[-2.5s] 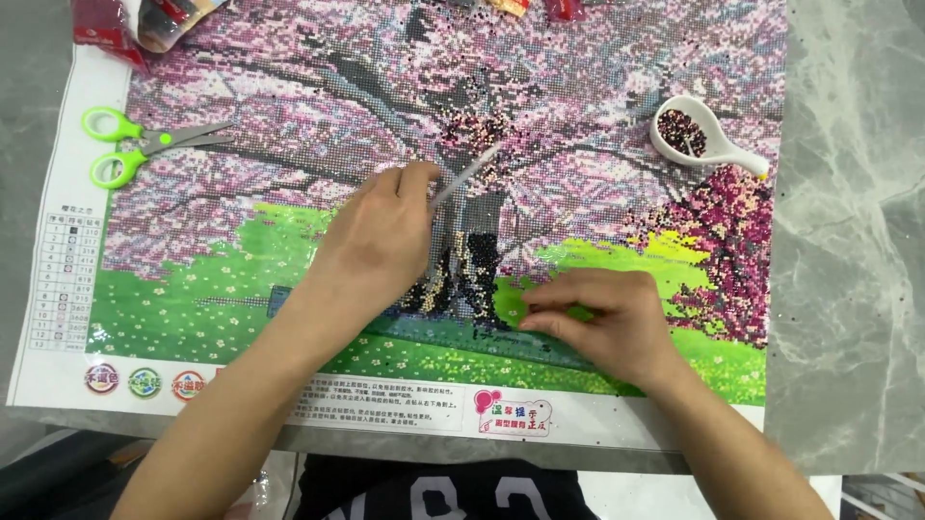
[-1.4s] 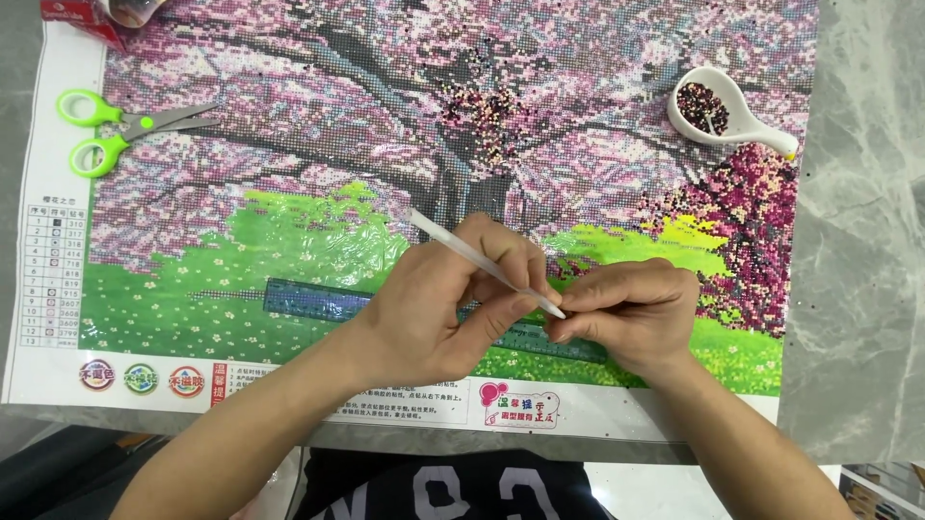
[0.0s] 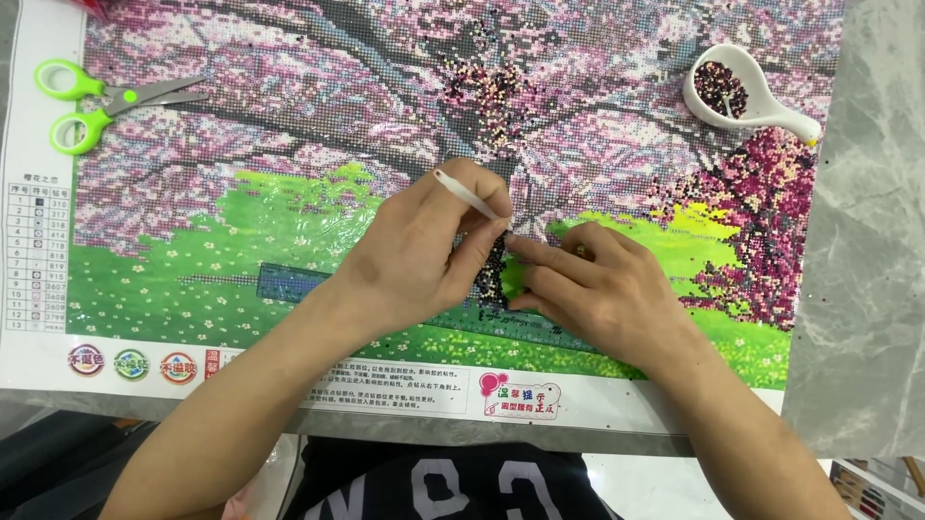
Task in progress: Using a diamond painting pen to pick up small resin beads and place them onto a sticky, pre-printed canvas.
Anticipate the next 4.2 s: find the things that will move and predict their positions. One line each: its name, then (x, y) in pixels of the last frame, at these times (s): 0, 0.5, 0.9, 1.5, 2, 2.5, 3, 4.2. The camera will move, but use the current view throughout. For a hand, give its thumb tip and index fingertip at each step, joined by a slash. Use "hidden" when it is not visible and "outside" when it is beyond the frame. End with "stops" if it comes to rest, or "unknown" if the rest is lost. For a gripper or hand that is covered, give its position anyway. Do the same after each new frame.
white translucent diamond painting pen: (473, 199) (471, 200) (452, 183) (414, 171) (473, 191) (463, 180) (466, 183) (468, 192)
left hand: (495, 227)/(498, 210) (496, 227)/(498, 213) (485, 206)/(479, 198) (455, 193)/(451, 182) (496, 220)/(494, 200) (498, 211)/(492, 195) (502, 214)/(494, 195) (505, 217)/(498, 201)
right hand: (505, 298)/(538, 281) (502, 297)/(538, 282) (503, 295)/(541, 283) (502, 246)/(539, 233) (513, 289)/(537, 275) (525, 284)/(562, 272) stops

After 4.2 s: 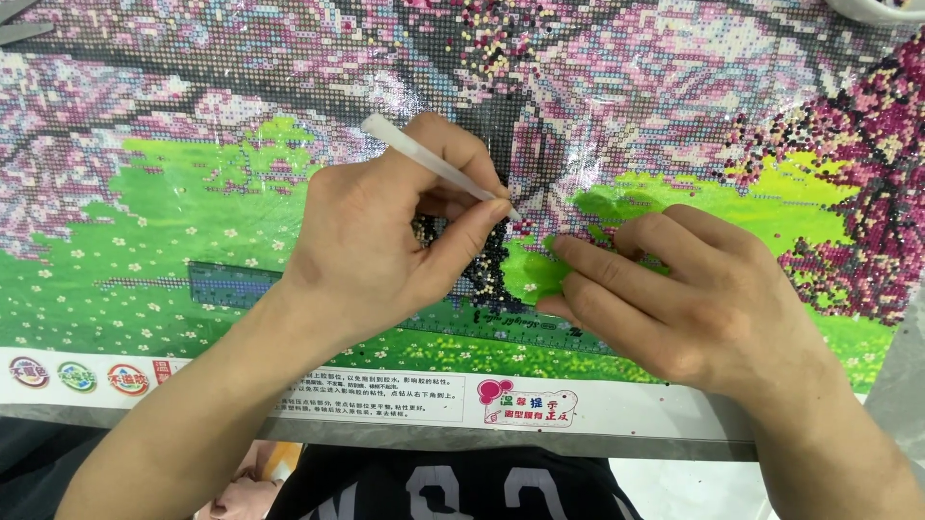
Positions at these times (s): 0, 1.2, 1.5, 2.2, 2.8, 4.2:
white translucent diamond painting pen: (444, 170) (432, 167) (436, 170) (444, 180) (440, 177) (422, 301)
left hand: (503, 205)/(490, 184) (492, 199)/(475, 181) (498, 207)/(481, 186) (500, 210)/(483, 190) (506, 206)/(489, 192) (498, 388)/(487, 344)
right hand: (529, 300)/(589, 290) (531, 297)/(589, 289) (533, 296)/(591, 291) (533, 298)/(590, 286) (528, 300)/(586, 291) (527, 323)/(566, 304)

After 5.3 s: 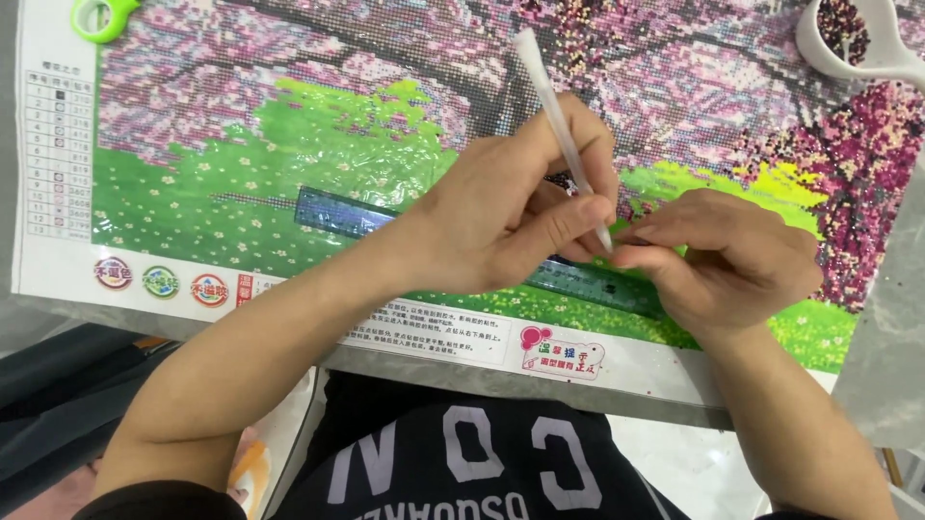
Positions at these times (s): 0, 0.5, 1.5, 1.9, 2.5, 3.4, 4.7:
white translucent diamond painting pen: (567, 144) (572, 157) (590, 392) (599, 370) (596, 380) (604, 380) (605, 389)
left hand: (614, 210)/(603, 186) (620, 210)/(601, 181) (579, 373)/(603, 391) (598, 382)/(606, 382) (588, 377)/(604, 384) (605, 385)/(607, 388) (603, 384)/(605, 384)
right hand: (607, 257)/(639, 233) (601, 268)/(645, 247) (749, 155)/(760, 164) (721, 158)/(741, 167) (715, 170)/(737, 172) (694, 185)/(723, 183) (672, 195)/(706, 196)

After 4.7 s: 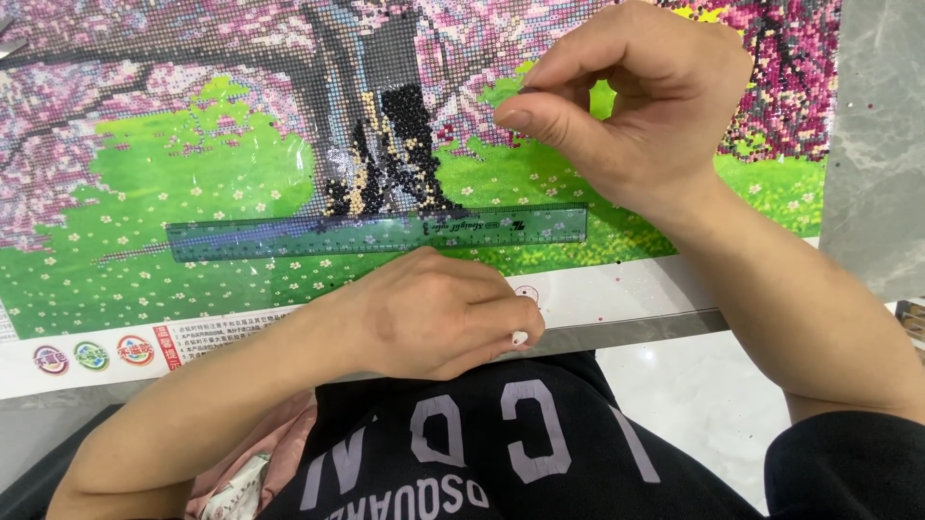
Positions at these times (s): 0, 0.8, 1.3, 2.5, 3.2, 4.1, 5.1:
white translucent diamond painting pen: (519, 338) (370, 240) (312, 216) (353, 99) (368, 100) stops
left hand: (516, 333)/(516, 333) (451, 305)/(431, 278) (398, 292)/(374, 257) (405, 102)/(391, 99) (405, 110)/(392, 98) (408, 109)/(391, 101) (414, 108)/(391, 110)
right hand: (495, 105)/(538, 91) (495, 102)/(538, 90) (500, 100)/(544, 91) (451, 189)/(473, 150) (455, 180)/(470, 141) (455, 180)/(475, 136) (453, 178)/(479, 145)

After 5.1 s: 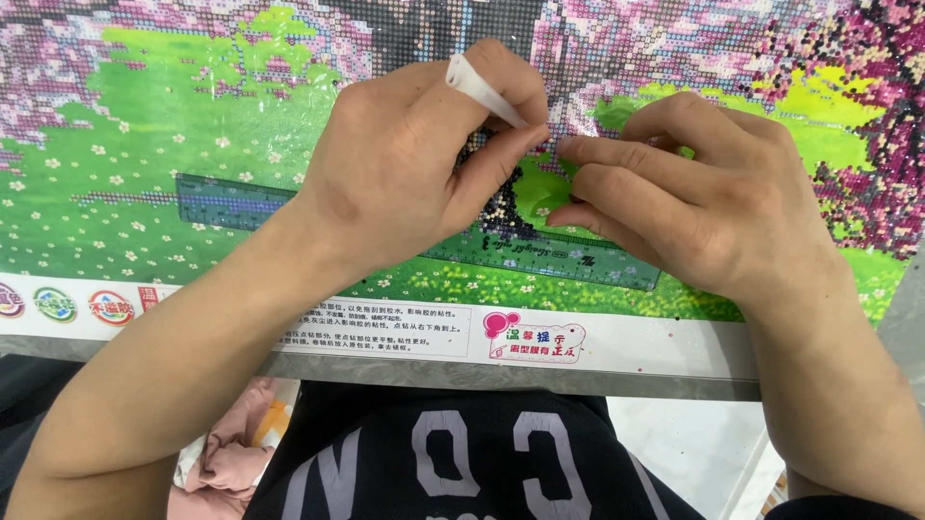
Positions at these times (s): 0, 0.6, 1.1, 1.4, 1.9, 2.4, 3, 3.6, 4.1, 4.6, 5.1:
white translucent diamond painting pen: (491, 98) (489, 102) (569, 349) (578, 353) (579, 353) (583, 346) (580, 351) (586, 346) (577, 275) (529, 161) (433, 76)
left hand: (535, 120)/(511, 117) (540, 121)/(530, 118) (585, 328)/(599, 334) (591, 328)/(605, 342) (599, 332)/(613, 343) (618, 347)/(620, 341) (598, 330)/(610, 342) (619, 348)/(618, 340) (627, 358)/(625, 334) (574, 246)/(574, 201) (525, 91)/(520, 72)
right hand: (547, 205)/(589, 175) (551, 203)/(593, 173) (601, 131)/(678, 149) (609, 138)/(673, 148) (615, 140)/(686, 161) (618, 148)/(686, 163) (610, 153)/(682, 163) (605, 158)/(677, 163) (614, 165)/(684, 161) (596, 151)/(665, 154) (558, 179)/(612, 163)

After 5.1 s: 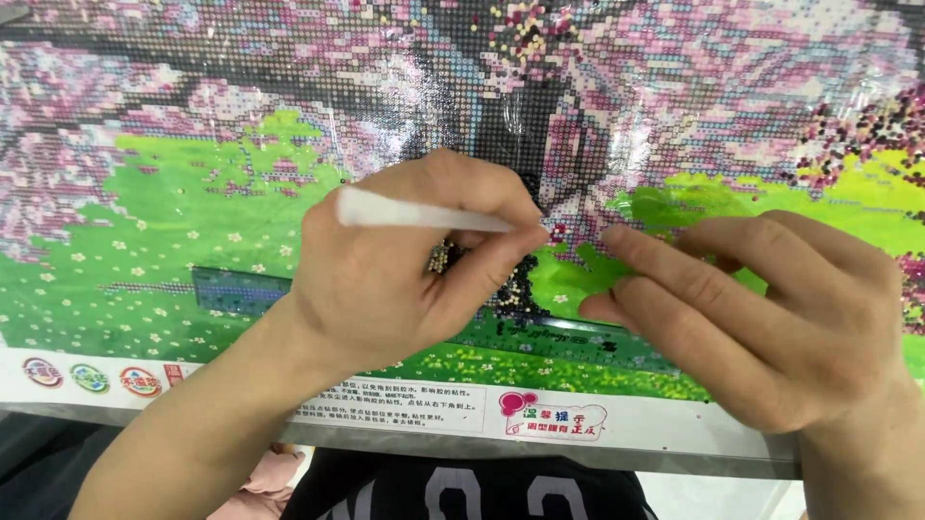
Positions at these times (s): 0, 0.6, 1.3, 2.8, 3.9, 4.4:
white translucent diamond painting pen: (434, 217) (474, 235) (528, 285) (517, 239) (518, 228) (426, 220)
left hand: (534, 229)/(528, 211) (542, 222)/(544, 209) (552, 209)/(572, 236) (555, 221)/(551, 223) (549, 215)/(542, 229) (522, 248)/(521, 253)
right hand: (573, 300)/(633, 288) (566, 296)/(626, 289) (561, 288)/(618, 288) (557, 280)/(610, 279) (557, 284)/(610, 276) (598, 273)/(657, 256)

